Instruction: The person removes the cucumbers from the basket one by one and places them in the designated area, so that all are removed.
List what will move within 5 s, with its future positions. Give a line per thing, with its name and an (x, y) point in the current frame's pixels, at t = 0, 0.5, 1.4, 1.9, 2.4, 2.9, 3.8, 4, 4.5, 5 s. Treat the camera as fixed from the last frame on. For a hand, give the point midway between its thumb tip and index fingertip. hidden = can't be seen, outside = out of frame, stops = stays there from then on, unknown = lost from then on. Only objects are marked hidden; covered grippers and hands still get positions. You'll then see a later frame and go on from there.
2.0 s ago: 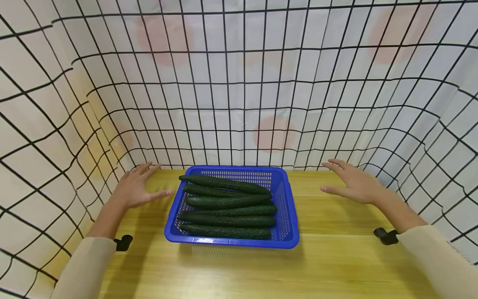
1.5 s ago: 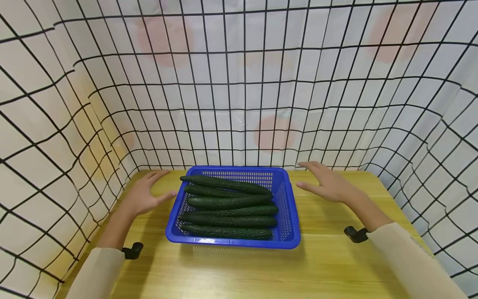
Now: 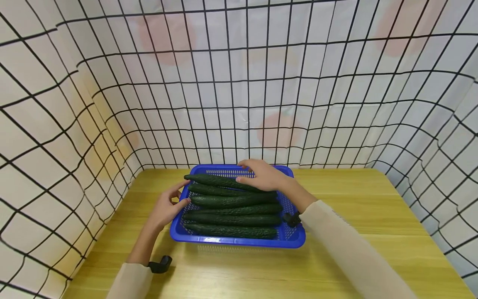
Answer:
dark green cucumber: (230, 182) (230, 182) (230, 183) (231, 176) (237, 170) (271, 167) (330, 173) (339, 177) (344, 184) (342, 190)
right hand: (240, 172) (235, 180) (231, 181) (232, 175) (240, 169) (272, 167) (330, 172) (339, 175) (340, 183) (336, 188)

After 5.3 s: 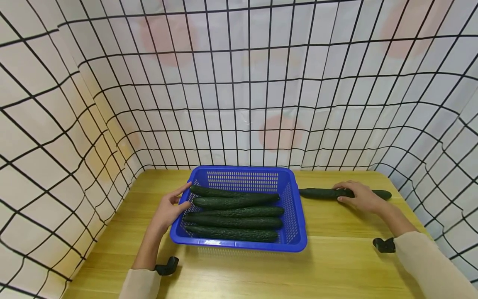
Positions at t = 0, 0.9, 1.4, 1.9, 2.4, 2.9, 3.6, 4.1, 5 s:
right hand: (337, 193) (327, 176) (298, 170) (273, 166) (253, 171) (242, 180) (239, 195) (240, 204) (241, 193)

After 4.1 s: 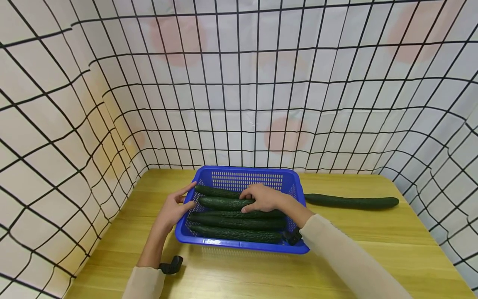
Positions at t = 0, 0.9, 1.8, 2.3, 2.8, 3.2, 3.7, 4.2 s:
dark green cucumber: (241, 204) (246, 196) (285, 182) (308, 186) (337, 188) (356, 195) (359, 204) (355, 207)
right hand: (244, 205) (246, 194) (284, 182) (305, 185) (332, 187) (350, 193) (352, 203) (349, 207)

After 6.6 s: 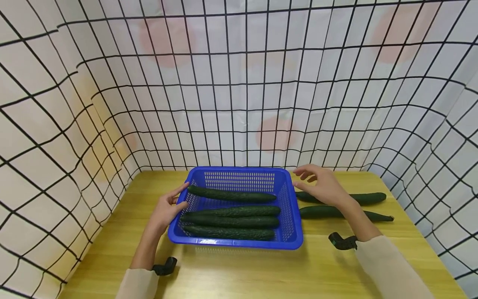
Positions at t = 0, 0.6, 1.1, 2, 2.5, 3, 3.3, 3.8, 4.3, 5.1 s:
dark green cucumber: (232, 196) (232, 196) (232, 196) (232, 196) (232, 196) (233, 199) (233, 198) (234, 190) (234, 184) (256, 175)
right hand: (297, 178) (269, 172) (248, 171) (234, 188) (237, 194) (239, 200) (237, 197) (238, 189) (239, 183) (262, 175)

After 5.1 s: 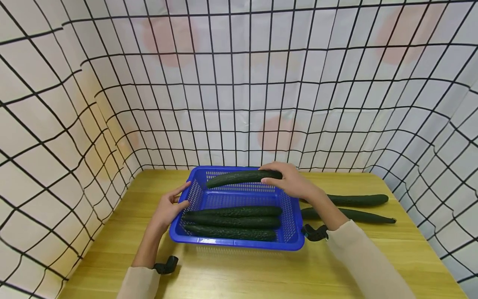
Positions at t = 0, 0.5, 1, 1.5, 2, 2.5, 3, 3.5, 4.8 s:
dark green cucumber: (258, 175) (286, 183) (316, 182) (346, 193) (357, 205) (353, 220) (353, 222) stops
right hand: (263, 175) (291, 181) (320, 182) (352, 192) (362, 206) (354, 217) (349, 220) (349, 222) (314, 189)

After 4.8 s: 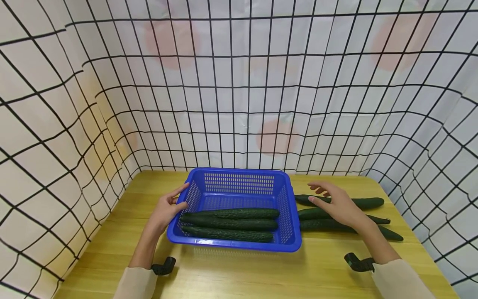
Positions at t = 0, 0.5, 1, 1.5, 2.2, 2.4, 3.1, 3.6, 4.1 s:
dark green cucumber: (234, 213) (234, 213) (234, 213) (234, 213) (234, 213) (234, 213) (233, 214) (233, 207) (237, 194)
right hand: (311, 191) (284, 185) (256, 181) (236, 185) (230, 202) (231, 206) (231, 214) (233, 207) (235, 193)

